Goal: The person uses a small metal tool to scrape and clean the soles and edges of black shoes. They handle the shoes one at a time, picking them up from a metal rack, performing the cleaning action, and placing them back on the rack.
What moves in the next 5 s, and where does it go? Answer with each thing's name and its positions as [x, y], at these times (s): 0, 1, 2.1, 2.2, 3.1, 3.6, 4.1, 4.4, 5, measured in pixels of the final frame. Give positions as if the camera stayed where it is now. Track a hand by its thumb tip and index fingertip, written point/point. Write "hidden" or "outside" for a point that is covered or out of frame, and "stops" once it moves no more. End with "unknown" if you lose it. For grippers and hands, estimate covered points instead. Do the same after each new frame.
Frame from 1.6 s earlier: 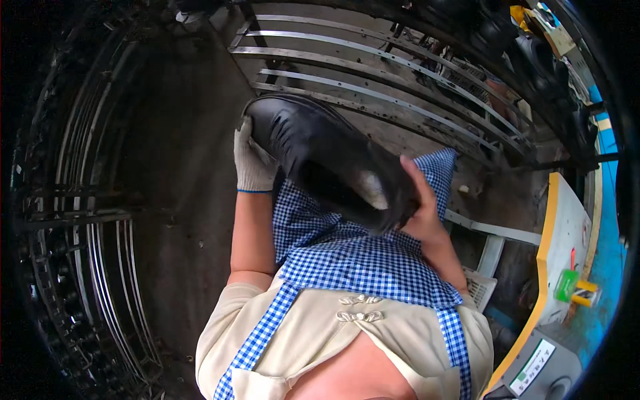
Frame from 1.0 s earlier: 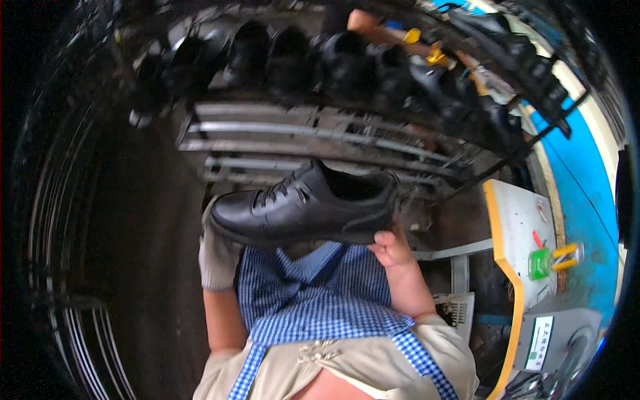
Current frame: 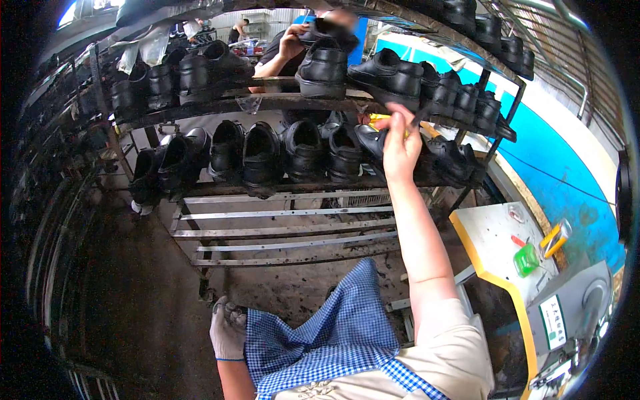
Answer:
black leather shoe: [323, 67] [320, 292] [278, 297] [278, 297] [269, 289] [263, 286] [261, 290] [256, 291] [286, 296]
small metal scraper knife with yellow handle: [415, 120] hidden [307, 300] [304, 304] [293, 280] [294, 280] [288, 279] [287, 278] [311, 287]
left hand: [217, 307]/[223, 298] [264, 312]/[250, 293] [294, 312]/[292, 297] [294, 316]/[291, 298] [280, 306]/[267, 291] [283, 316]/[274, 293] [286, 320]/[276, 296] [281, 313]/[275, 292] [294, 312]/[290, 301]
right hand: [394, 114]/[389, 105] [354, 283]/[356, 271] [313, 299]/[303, 289] [310, 297]/[304, 290] [309, 296]/[298, 278] [312, 299]/[301, 283] [306, 298]/[294, 283] [304, 296]/[291, 280] [309, 292]/[300, 275]

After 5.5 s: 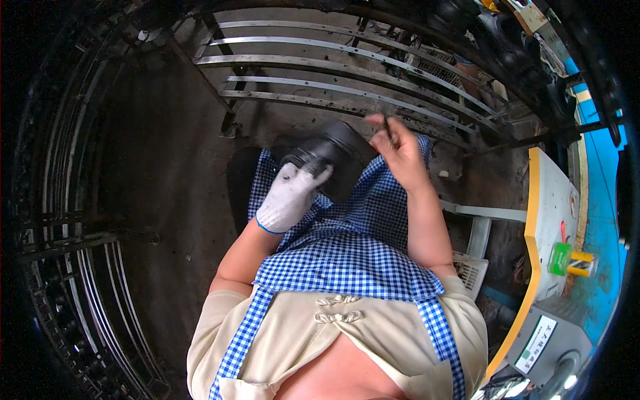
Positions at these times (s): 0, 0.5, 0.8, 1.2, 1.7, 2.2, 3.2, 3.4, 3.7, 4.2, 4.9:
black leather shoe: [325, 158] [305, 140] [295, 157] [303, 129] [291, 140] [302, 140] [314, 135] [311, 137] [317, 136] [317, 128] [317, 134]
small metal scraper knife with yellow handle: [386, 125] [356, 139] [357, 144] [366, 136] [360, 142] [353, 150] [325, 154] [341, 153] [325, 164] [322, 162] [331, 167]
left hand: [326, 173]/[332, 157] [320, 221]/[322, 201] [237, 148]/[232, 127] [310, 203]/[315, 186] [279, 148]/[288, 138] [302, 156]/[308, 141] [315, 165]/[312, 152] [316, 164]/[314, 150] [316, 169]/[313, 153] [320, 173]/[317, 154] [318, 175]/[315, 156]
right hand: [371, 136]/[367, 121] [351, 169]/[352, 147] [345, 182]/[349, 151] [343, 171]/[351, 142] [316, 200]/[328, 160] [334, 153]/[330, 139] [338, 154]/[344, 144] [343, 155]/[348, 145] [342, 159]/[342, 149] stops

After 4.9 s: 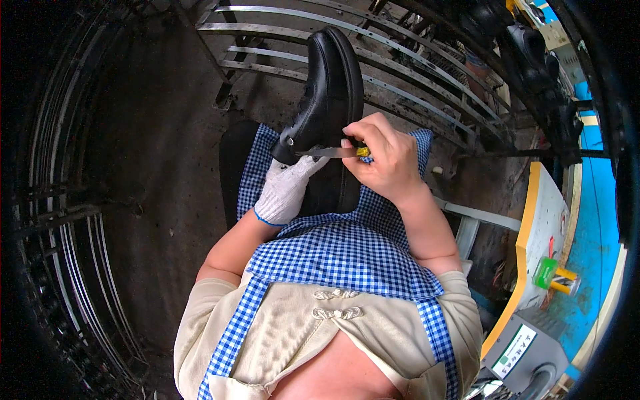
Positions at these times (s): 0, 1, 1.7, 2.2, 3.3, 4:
black leather shoe: [326, 115] [333, 115] [336, 122] [324, 121] [328, 107] [354, 122]
small metal scraper knife with yellow handle: [338, 152] [342, 155] [343, 177] [344, 167] [406, 104] hidden
left hand: [323, 159]/[320, 138] [325, 165]/[322, 144] [329, 164]/[328, 144] [321, 150]/[325, 131] [324, 155]/[325, 131] [328, 189]/[333, 165]
right hand: [346, 147]/[355, 137] [350, 152]/[362, 146] [352, 156]/[364, 149] [349, 155]/[351, 130] [383, 122]/[387, 94] [394, 128]/[404, 101]

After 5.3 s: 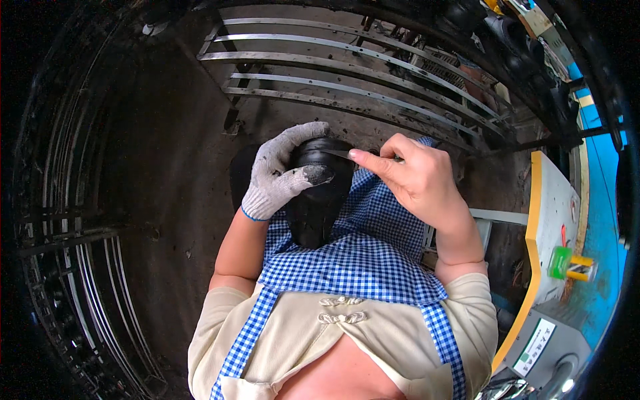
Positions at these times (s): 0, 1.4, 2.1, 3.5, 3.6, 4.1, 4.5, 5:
black leather shoe: [320, 185] [311, 188] [362, 103] hidden hidden hidden hidden hidden
black leather shoe: hidden hidden hidden hidden outside [298, 118] [305, 168] [312, 200]
small metal scraper knife with yellow handle: [345, 154] [382, 155] hidden hidden [462, 65] [342, 220] [379, 155] [347, 203]
left hand: [328, 176]/[320, 128] [318, 178]/[310, 133] [243, 102]/[261, 80] [285, 162]/[293, 147] [275, 156]/[294, 139] [258, 69]/[248, 58] [308, 151]/[300, 93] [340, 195]/[346, 147]
right hand: [375, 171]/[354, 155] [382, 173]/[377, 144] [404, 192]/[420, 128] unknown

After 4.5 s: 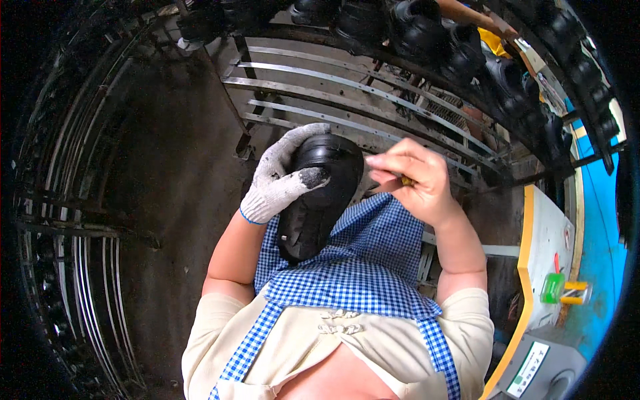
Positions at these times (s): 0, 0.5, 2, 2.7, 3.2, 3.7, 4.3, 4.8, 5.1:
black leather shoe: [318, 195] [321, 225] [321, 216] [312, 180] [359, 158] [335, 181] [318, 171] [324, 170] [320, 156]
small metal scraper knife with yellow handle: [385, 186] [355, 227] hidden [386, 221] [429, 147] [383, 188] [332, 192] [339, 244] [360, 178]
left hand: [326, 178]/[321, 128] [349, 220]/[355, 179] [335, 205]/[338, 165] [242, 138]/[269, 129] [291, 166]/[287, 151] [332, 195]/[337, 178] [335, 206]/[339, 178] [330, 189]/[337, 176] [315, 182]/[315, 166]
right hand: [374, 179]/[370, 162] [384, 207]/[386, 202] [380, 176]/[386, 166] [356, 231]/[378, 180] [382, 176]/[403, 143] [349, 201]/[365, 154] [359, 189]/[361, 180] [353, 225]/[353, 212] [364, 190]/[363, 169]

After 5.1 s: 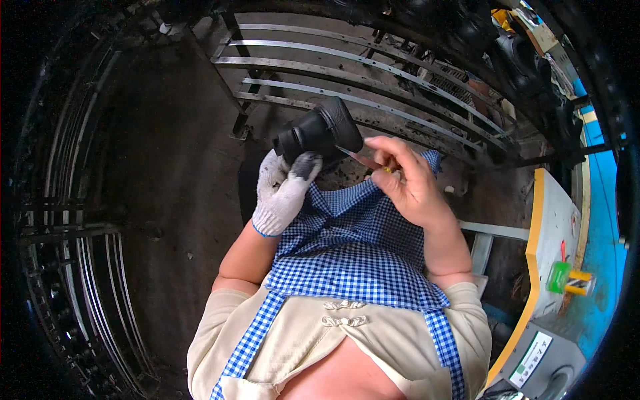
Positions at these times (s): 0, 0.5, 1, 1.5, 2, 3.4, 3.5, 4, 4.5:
black leather shoe: [318, 135] [315, 125] [316, 129] [332, 142] [324, 132] [327, 138] [327, 137] [338, 149] [315, 131]
small metal scraper knife with yellow handle: [363, 160] [355, 138] [354, 138] [390, 135] [361, 140] [361, 146] [357, 143] [382, 153] [376, 144]
left hand: [313, 165]/[313, 148] [317, 159]/[319, 140] [321, 162]/[322, 143] [331, 168]/[340, 150] [328, 160]/[331, 149] [334, 166]/[336, 154] [333, 165]/[336, 154] [335, 177]/[342, 161] [331, 218]/[335, 207]
right hand: [368, 173]/[367, 150] [387, 176]/[363, 145] [387, 178]/[365, 145] [372, 147]/[376, 124] [390, 175]/[372, 150] [391, 183]/[371, 154] [386, 180]/[367, 151] [370, 159]/[372, 133] [371, 176]/[350, 183]

